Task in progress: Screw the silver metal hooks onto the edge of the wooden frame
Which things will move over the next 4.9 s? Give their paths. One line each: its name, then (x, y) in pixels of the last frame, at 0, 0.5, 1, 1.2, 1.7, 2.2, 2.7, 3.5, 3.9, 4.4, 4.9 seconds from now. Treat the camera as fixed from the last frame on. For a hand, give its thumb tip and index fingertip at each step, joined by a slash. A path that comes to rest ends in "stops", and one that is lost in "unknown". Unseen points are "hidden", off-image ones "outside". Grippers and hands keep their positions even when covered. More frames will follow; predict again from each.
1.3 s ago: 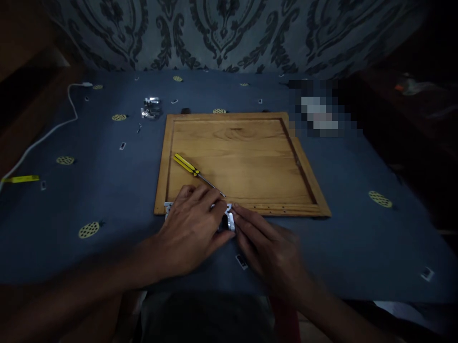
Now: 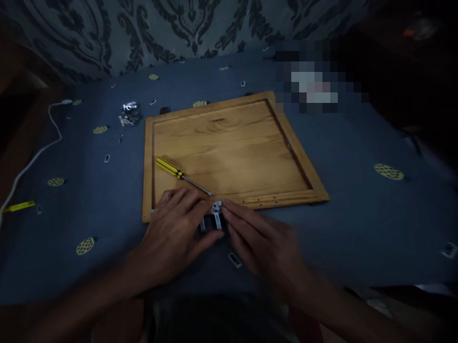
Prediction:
left hand: (218, 227)/(217, 207) (219, 227)/(216, 207) (222, 228)/(217, 207) (221, 228)/(217, 207) (221, 228)/(218, 207) (221, 229)/(218, 207) (221, 228)/(217, 208) (225, 233)/(215, 207) (228, 234)/(215, 205) (232, 231)/(213, 207) (235, 229)/(218, 199)
right hand: (234, 222)/(219, 211) (240, 219)/(228, 210) (236, 224)/(221, 212) (237, 223)/(219, 212) (236, 224)/(218, 216) (235, 225)/(218, 215) (232, 225)/(215, 217) (234, 228)/(216, 216) (235, 215)/(218, 207) (156, 150)/(157, 154) (126, 144)/(126, 135)

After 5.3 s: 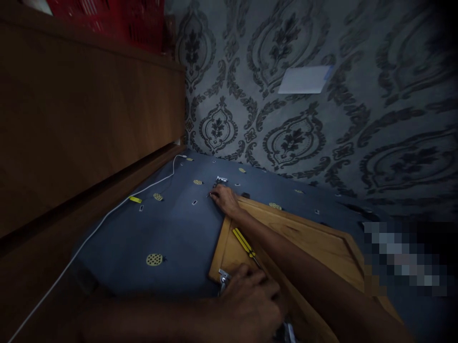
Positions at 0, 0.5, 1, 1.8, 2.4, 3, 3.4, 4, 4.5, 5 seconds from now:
small screw: hidden (227, 204) (298, 278) (318, 314) (302, 313) (299, 313) (301, 313) (300, 312) (299, 312) (297, 313)
left hand: outside/(283, 312) outside/(277, 319) outside/(286, 313) outside/(282, 321) outside/(282, 320) outside/(281, 319) outside/(281, 320) outside/(281, 321) outside/(283, 319) outside/(284, 318)

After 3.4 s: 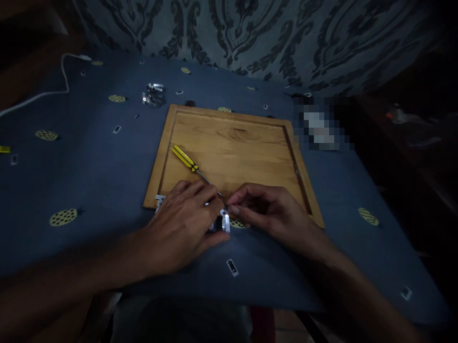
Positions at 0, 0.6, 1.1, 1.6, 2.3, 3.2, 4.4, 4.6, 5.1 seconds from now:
right hand: (219, 212)/(228, 210) (225, 208)/(227, 202) (222, 207)/(223, 200) (221, 207)/(223, 200) (226, 202)/(227, 199) (234, 216)/(223, 220) (255, 231)/(251, 249) (255, 230)/(245, 237) (246, 234)/(234, 236)

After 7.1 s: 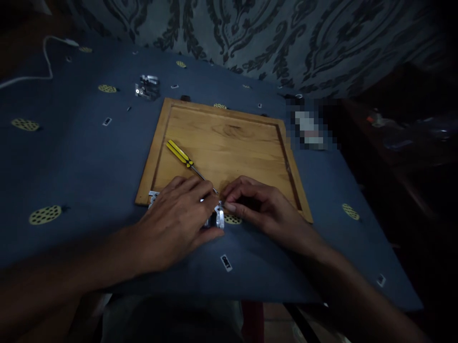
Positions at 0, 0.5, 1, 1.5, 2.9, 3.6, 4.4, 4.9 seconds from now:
right hand: (221, 204)/(224, 210) (219, 205)/(223, 210) (216, 203)/(223, 209) (222, 198)/(229, 206) (221, 207)/(223, 206) (225, 208)/(216, 206) (224, 205)/(217, 202) (227, 205)/(220, 204)

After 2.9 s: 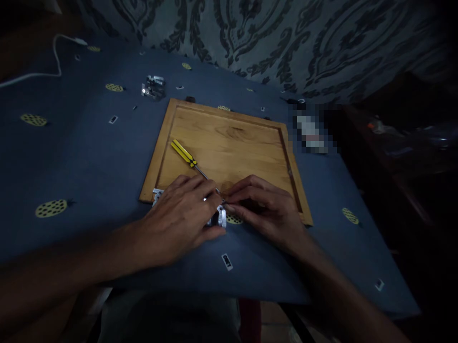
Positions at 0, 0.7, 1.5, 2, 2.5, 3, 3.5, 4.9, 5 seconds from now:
yellow and black screwdriver: (193, 163) (193, 163) (193, 163) (193, 163) (193, 163) (185, 156) (274, 145) (281, 176) (281, 178)
right hand: (224, 206)/(225, 205) (227, 207)/(219, 205) (226, 205)/(220, 202) (229, 204)/(223, 203) (223, 187)/(219, 189) (178, 159)/(186, 155) (267, 132)/(283, 137) (260, 176)/(278, 163) (257, 178)/(262, 175)

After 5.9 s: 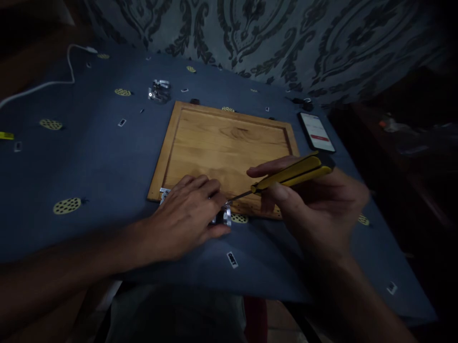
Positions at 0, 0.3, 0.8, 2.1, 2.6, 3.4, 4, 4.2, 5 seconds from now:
yellow and black screwdriver: (281, 179) (282, 179) (281, 181) (276, 181) (276, 181) (280, 184) (276, 185) (281, 187) (302, 179)
right hand: (259, 181)/(261, 178) (258, 185)/(263, 174) (263, 182)/(262, 179) (267, 180)/(258, 172) (273, 181)/(259, 164) (265, 185)/(262, 172) (269, 187)/(257, 168) (263, 189)/(262, 178) (290, 178)/(281, 179)

